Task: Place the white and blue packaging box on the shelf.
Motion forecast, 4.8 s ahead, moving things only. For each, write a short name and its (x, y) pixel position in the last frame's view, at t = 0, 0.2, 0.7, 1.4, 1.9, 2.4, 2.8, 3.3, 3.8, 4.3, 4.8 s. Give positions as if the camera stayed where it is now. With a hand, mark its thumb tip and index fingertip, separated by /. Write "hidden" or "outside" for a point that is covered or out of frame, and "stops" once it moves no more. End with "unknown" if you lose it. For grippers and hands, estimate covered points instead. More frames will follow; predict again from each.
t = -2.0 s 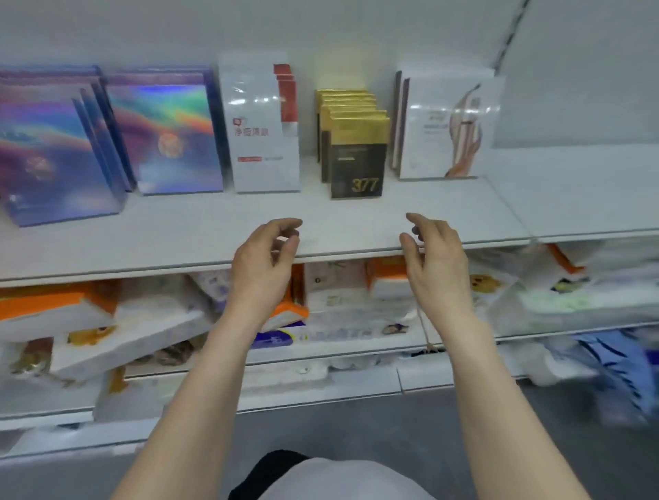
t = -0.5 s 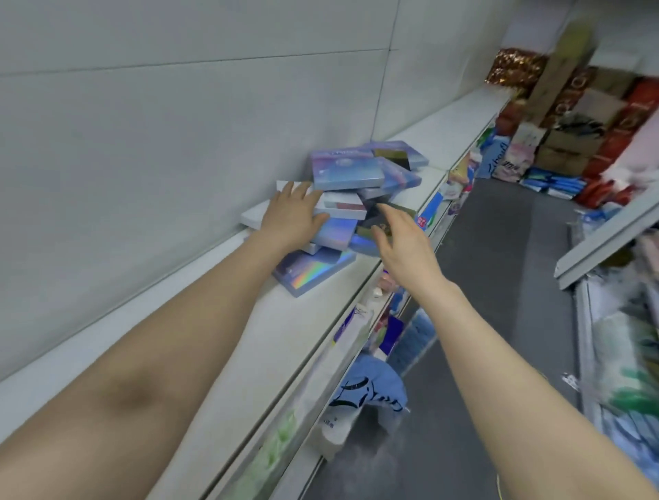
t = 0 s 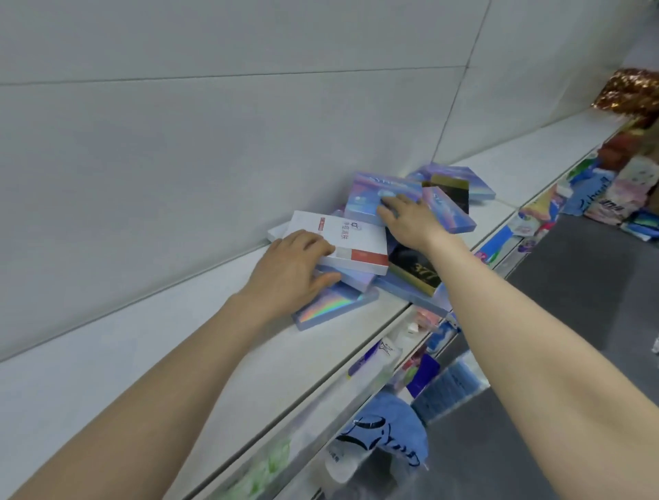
white box with red corner: (340, 240) (340, 248) (326, 246) (309, 313) (282, 349) outside hidden hidden hidden hidden hidden
blue holographic SYRINX box: (379, 198) (384, 208) (383, 219) (331, 245) (323, 254) (228, 389) outside hidden hidden hidden hidden
left hand: (337, 274)/(326, 253) (333, 251)/(315, 249) (313, 242)/(255, 221) (283, 331)/(229, 278) (272, 331)/(235, 317) outside unknown
right hand: (381, 203)/(384, 199) (387, 220)/(386, 219) (384, 215)/(420, 178) (322, 238)/(338, 190) (343, 221)/(343, 230) (258, 342)/(254, 299) outside unknown

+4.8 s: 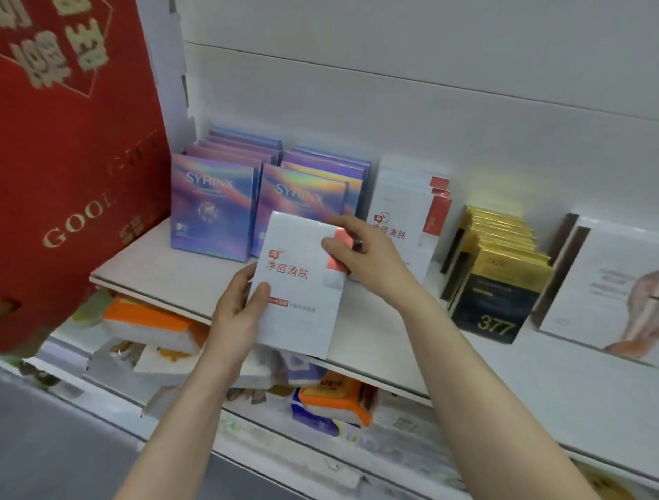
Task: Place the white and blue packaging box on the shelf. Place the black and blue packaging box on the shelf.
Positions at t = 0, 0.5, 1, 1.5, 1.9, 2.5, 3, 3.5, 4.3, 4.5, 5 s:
white box with red corner: (301, 286) (404, 251) (399, 241) (406, 245) stops
left hand: (271, 282)/(269, 265) (370, 310)/(379, 278) (362, 305)/(372, 272) (467, 376)/(485, 358) outside outside unknown
right hand: (326, 240)/(320, 227) (431, 216)/(432, 194) (423, 226)/(432, 191) (587, 421)/(598, 392) outside unknown

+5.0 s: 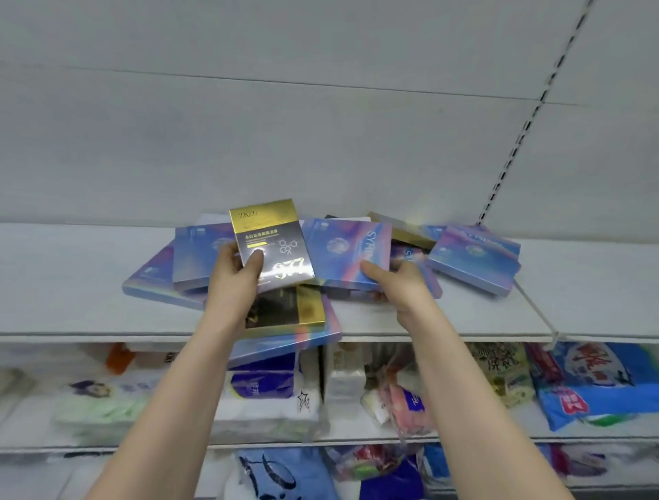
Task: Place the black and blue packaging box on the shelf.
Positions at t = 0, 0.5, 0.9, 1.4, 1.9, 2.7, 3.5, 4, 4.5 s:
black and gold 377 box: (272, 245) (189, 298) outside outside outside outside outside outside outside
blue holographic SYRINX box: (345, 253) (325, 232) (125, 347) outside outside outside outside outside outside
left hand: (259, 251)/(255, 244) (166, 315)/(166, 292) outside outside outside outside outside outside outside
right hand: (361, 263)/(371, 266) (360, 236)/(368, 225) (158, 326)/(168, 301) outside outside outside outside outside outside

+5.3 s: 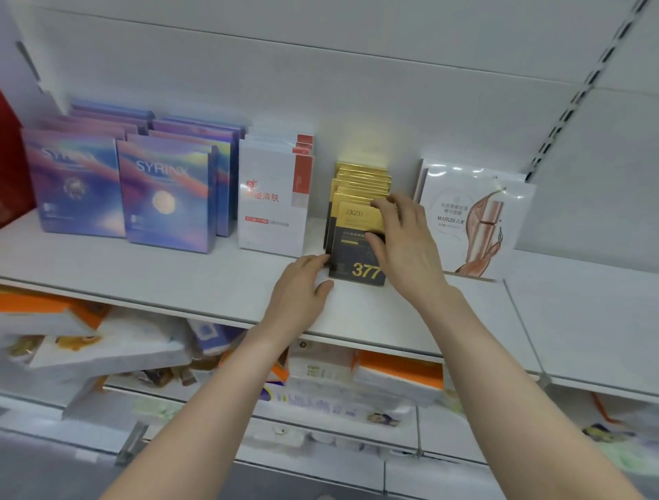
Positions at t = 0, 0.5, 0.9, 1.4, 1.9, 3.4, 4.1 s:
left hand: (330, 277)/(327, 251) (323, 328)/(336, 307) (460, 443)/(474, 435) outside outside outside outside
right hand: (371, 235)/(379, 205) (445, 333)/(456, 310) outside outside outside outside outside

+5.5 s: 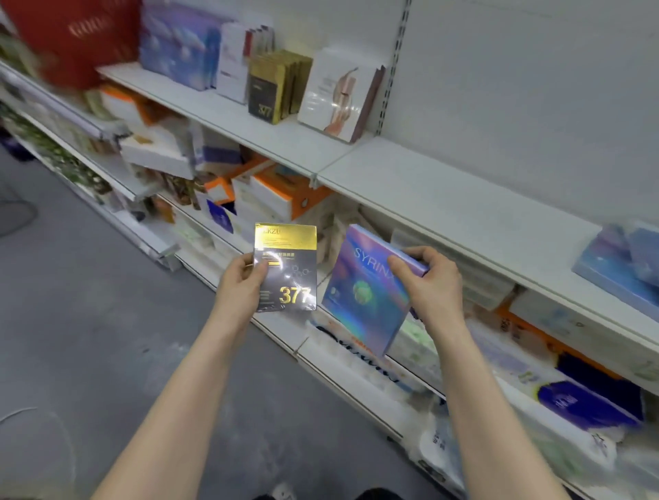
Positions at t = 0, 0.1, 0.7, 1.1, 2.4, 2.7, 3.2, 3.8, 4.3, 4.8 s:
black and gold 377 box: (285, 267) (260, 254) (179, 156) (148, 111) (109, 68) (123, 72) (195, 68) (250, 86) stops
blue holographic SYRINX box: (369, 291) (340, 269) (240, 159) (198, 95) (152, 49) (144, 40) (144, 40) (144, 40) (144, 40) hidden
left hand: (264, 259)/(267, 258) (238, 246)/(242, 245) (159, 150)/(162, 147) (128, 104)/(133, 104) (95, 63)/(99, 60) (108, 65)/(114, 65) (171, 71)/(176, 61) (231, 88)/(237, 73) (223, 87)/(231, 78) (215, 148)/(226, 144)
right hand: (392, 260)/(397, 260) (360, 238)/(364, 236) (247, 124)/(249, 123) (201, 54)/(207, 57) (158, 26)/(158, 17) (137, 45)/(140, 43) (213, 57)/(211, 46) (253, 84)/(266, 64) (258, 81)/(273, 62) (248, 183)/(263, 183)

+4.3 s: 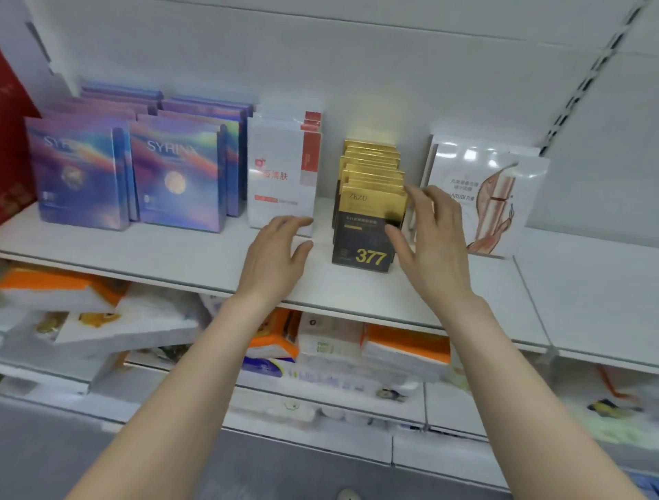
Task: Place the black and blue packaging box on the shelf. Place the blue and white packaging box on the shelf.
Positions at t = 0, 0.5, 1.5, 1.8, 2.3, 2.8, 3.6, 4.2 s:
left hand: (307, 238)/(308, 215) (394, 378)/(410, 363) outside outside outside outside outside outside
right hand: (392, 224)/(411, 189) (507, 431)/(517, 413) outside outside outside outside outside outside

